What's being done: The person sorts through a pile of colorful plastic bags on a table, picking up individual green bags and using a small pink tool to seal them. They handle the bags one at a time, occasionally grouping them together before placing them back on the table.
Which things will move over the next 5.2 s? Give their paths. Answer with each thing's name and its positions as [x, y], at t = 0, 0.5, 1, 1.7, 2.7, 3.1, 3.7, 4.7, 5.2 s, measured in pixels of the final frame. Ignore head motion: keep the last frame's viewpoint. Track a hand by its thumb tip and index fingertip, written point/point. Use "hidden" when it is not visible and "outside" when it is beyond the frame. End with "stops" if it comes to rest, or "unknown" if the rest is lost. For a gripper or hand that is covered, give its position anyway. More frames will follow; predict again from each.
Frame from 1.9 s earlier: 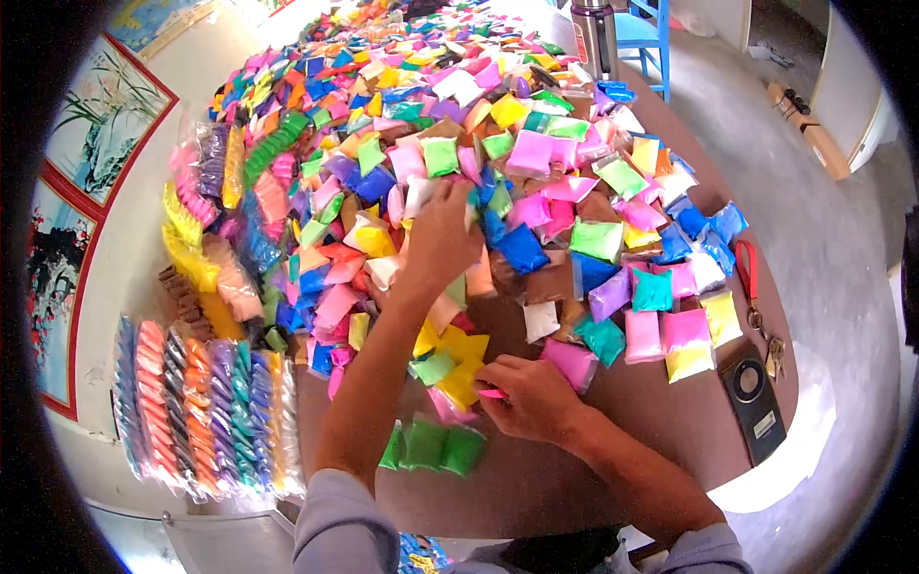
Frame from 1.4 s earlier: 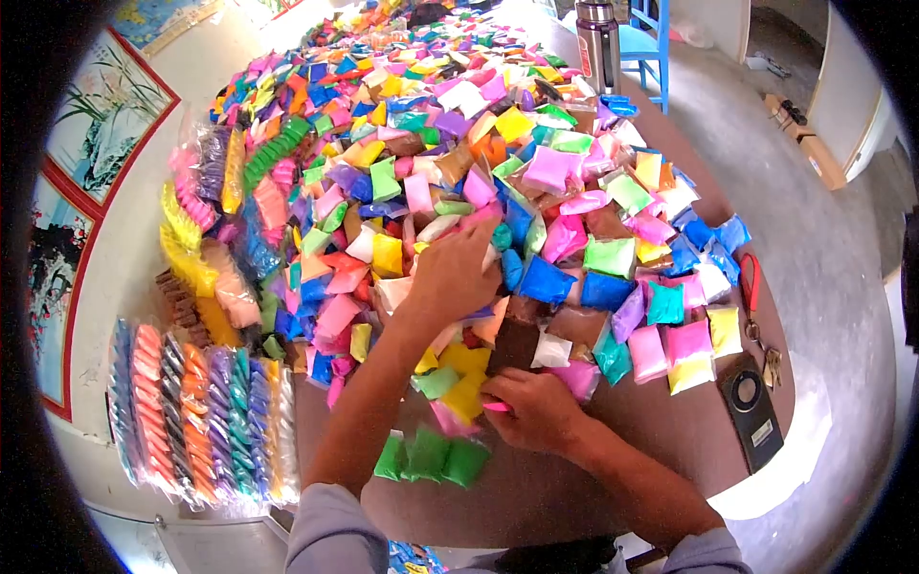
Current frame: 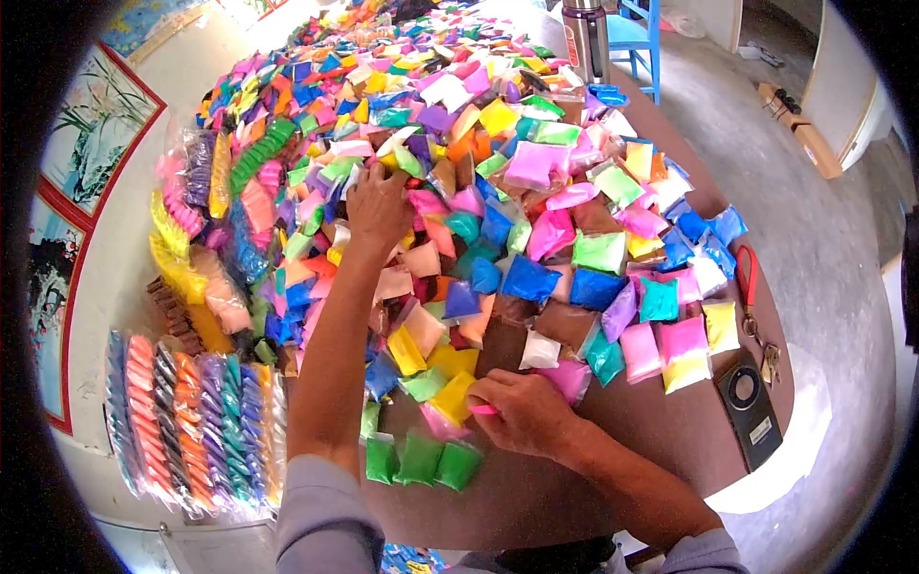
small pink tool: [484, 409] [483, 406] [482, 403] [480, 399] [623, 323] [615, 325] [592, 334] [613, 324] [596, 331]
green plastic bag: hidden hidden [405, 186] [404, 195] [558, 335] [562, 344] [567, 366] [565, 348] [535, 345]
pink plastic bag: hidden hidden [369, 183] [493, 254] stops
left hand: [402, 199]/[403, 178] [424, 197]/[426, 183] [372, 181]/[367, 174] [402, 202]/[393, 191] [538, 325]/[551, 329] [559, 338]/[568, 339] [542, 337]/[556, 352] [565, 352]/[581, 368] [557, 348]/[547, 335]
right hand: [476, 413]/[477, 399] [478, 408]/[479, 398] [479, 407]/[479, 396] [477, 406]/[479, 396] [568, 309]/[564, 304] [567, 311]/[564, 319] [554, 323]/[557, 336] [569, 314]/[565, 331] [554, 324]/[572, 312]

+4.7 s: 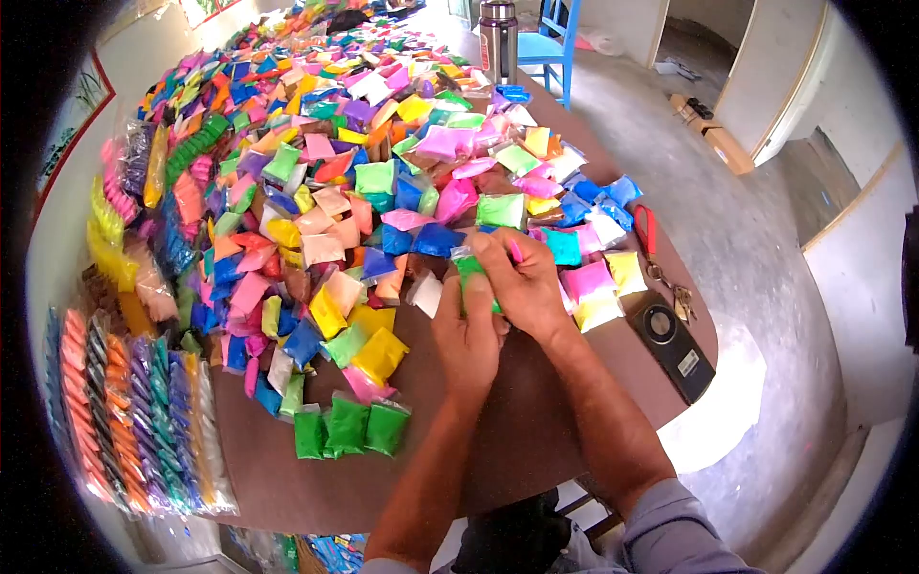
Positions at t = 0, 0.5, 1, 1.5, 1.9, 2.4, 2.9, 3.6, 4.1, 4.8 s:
small pink tool: [515, 251] [500, 260] [528, 248] [525, 243] [510, 250] [498, 253] [500, 253] [497, 256] [509, 245] [502, 244]
green plastic bag: [474, 278] [447, 275] [476, 245] [467, 255] [464, 267] [460, 282] [461, 289] [455, 273] [463, 262] [456, 263]
left hand: [474, 279]/[492, 299] [466, 273]/[457, 267] [485, 284]/[451, 246] [472, 278]/[470, 280] [457, 271]/[465, 283] [441, 270]/[451, 277] [439, 268]/[451, 277] [451, 268]/[464, 280] [459, 271]/[476, 297] [456, 268]/[467, 281]
right hand: [474, 243]/[473, 263] [461, 253]/[477, 247] [487, 244]/[479, 223] [478, 243]/[468, 239] [462, 254]/[455, 246] [457, 263]/[453, 264] [459, 262]/[459, 267] [464, 254]/[466, 259] [474, 240]/[480, 254] [466, 242]/[475, 254]

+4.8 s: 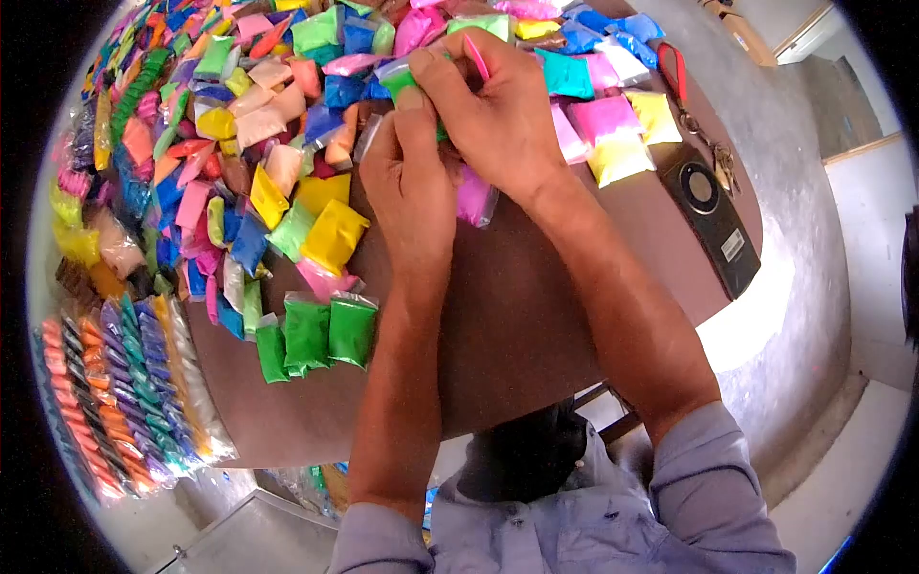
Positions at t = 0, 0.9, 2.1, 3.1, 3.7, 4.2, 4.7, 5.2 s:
small pink tool: [475, 57] [492, 67] [443, 66] [561, 449] [515, 479] [513, 484] [518, 479] [515, 473]
green plastic bag: [408, 90] [426, 90] [413, 148] [503, 466] [474, 498] [471, 494] [478, 490] [480, 483]
left hand: [408, 97]/[429, 115] [413, 99]/[443, 139] [392, 99]/[418, 106] [469, 450]/[476, 450] [458, 482]/[460, 479] [470, 486]/[477, 479] [474, 487]/[487, 480] [477, 491]/[488, 490]
right hand: [418, 57]/[436, 78] [437, 42]/[448, 82] [412, 77]/[422, 91] [516, 447]/[508, 443] [481, 489]/[477, 478] [488, 485]/[486, 478] [496, 486]/[491, 477] [493, 480]/[492, 466]

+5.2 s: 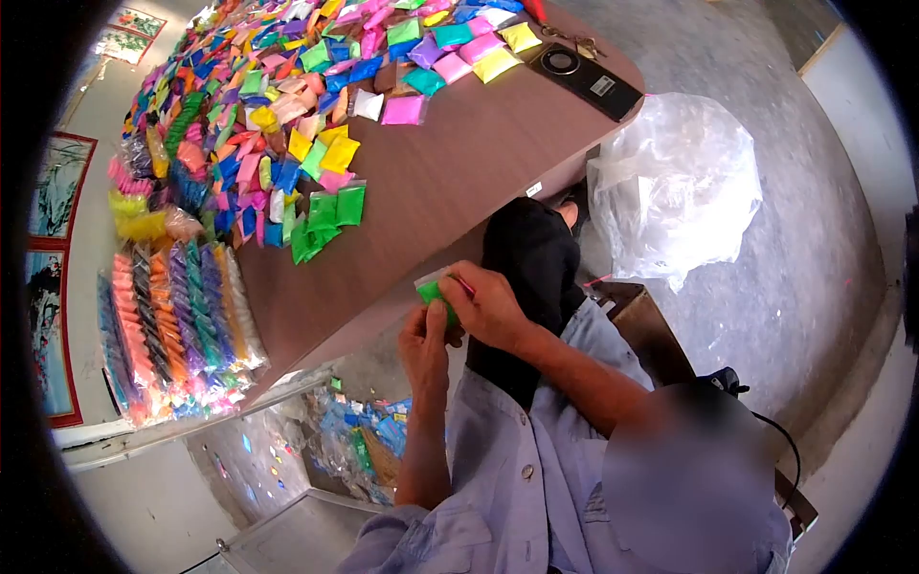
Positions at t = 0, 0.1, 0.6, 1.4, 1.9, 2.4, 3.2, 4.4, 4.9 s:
green plastic bag: [437, 296] [436, 292] [436, 290] [432, 301] [431, 308] [438, 314] stops
left hand: [434, 301]/[450, 311] [439, 305]/[454, 314] [435, 305]/[450, 319] [426, 305]/[438, 315] [423, 305]/[433, 313] stops

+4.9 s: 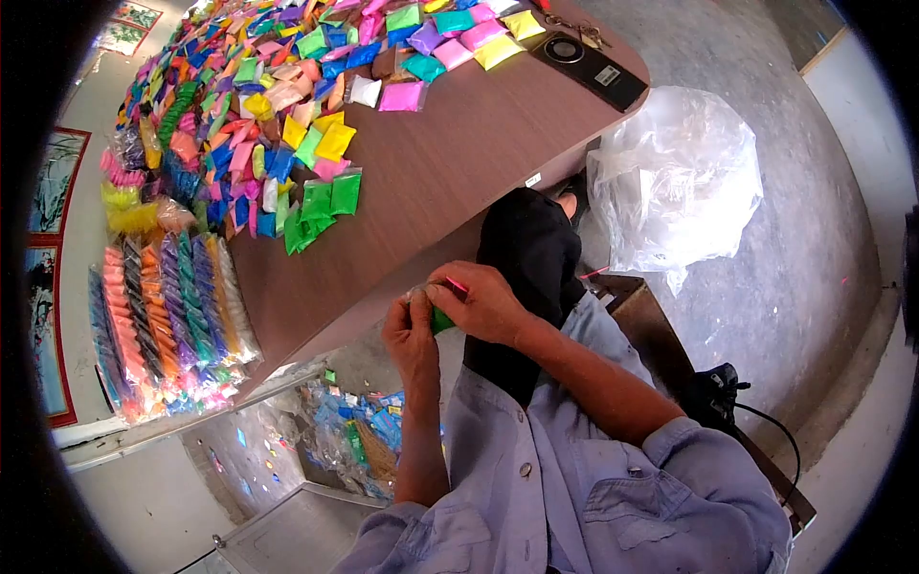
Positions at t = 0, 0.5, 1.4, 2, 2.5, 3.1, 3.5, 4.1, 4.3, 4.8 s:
small pink tool: [457, 286] [460, 281] [460, 277] [464, 274] [467, 271] [465, 278] [469, 279] [468, 174] [468, 132] [468, 127]
green plastic bag: [437, 311] [434, 307] [433, 294] [434, 287] [433, 283] [428, 293] [432, 297] [424, 208] [431, 169] [432, 165]
left hand: [418, 293]/[429, 303] [416, 295]/[429, 307] [420, 296]/[439, 307] [424, 297]/[441, 311] [425, 294]/[440, 305] [414, 292]/[426, 292] [415, 294]/[423, 293] [311, 279]/[310, 277] [300, 278]/[293, 277] [297, 278]/[293, 278]
right hand: [436, 290]/[435, 286] [435, 286]/[435, 282] [435, 282]/[440, 277] [439, 281]/[442, 268] [441, 280]/[440, 266] [436, 288]/[442, 285] [436, 290]/[441, 288] [432, 192]/[439, 185] [444, 152]/[458, 133] [452, 123]/[455, 120]

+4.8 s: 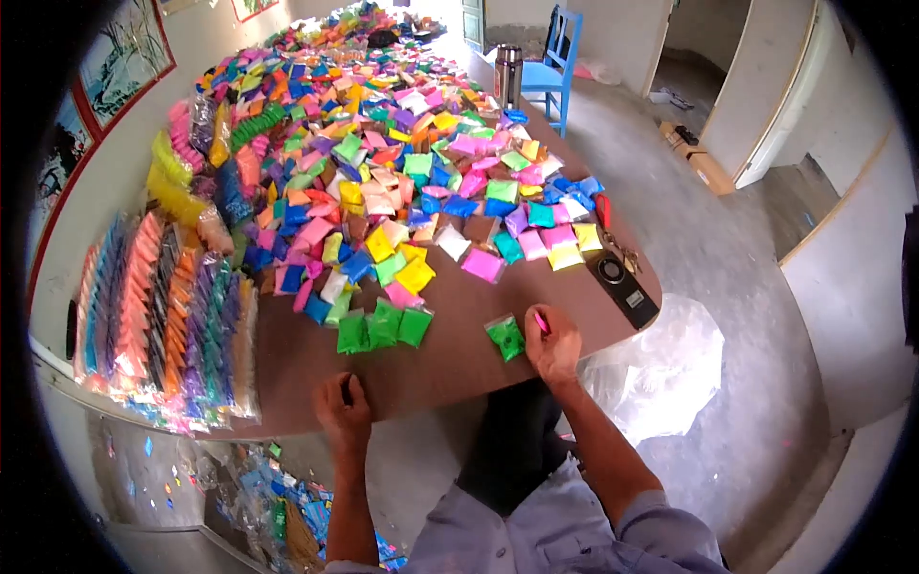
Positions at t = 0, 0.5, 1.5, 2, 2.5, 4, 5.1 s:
small pink tool: [541, 321] [543, 322] [564, 340] [458, 390] [412, 371] [497, 344] [500, 313]
left hand: [351, 379]/[348, 378] [349, 379]/[346, 377] [349, 384]/[342, 380] [443, 414]/[454, 411] [411, 384]/[409, 382] [490, 348]/[485, 347] [493, 315]/[487, 316]
right hand: [531, 314]/[533, 311] [537, 314]/[538, 311] [580, 318]/[559, 311] [445, 395]/[427, 385] [494, 376]/[497, 332] [517, 361]/[515, 343] [518, 359]/[517, 343]

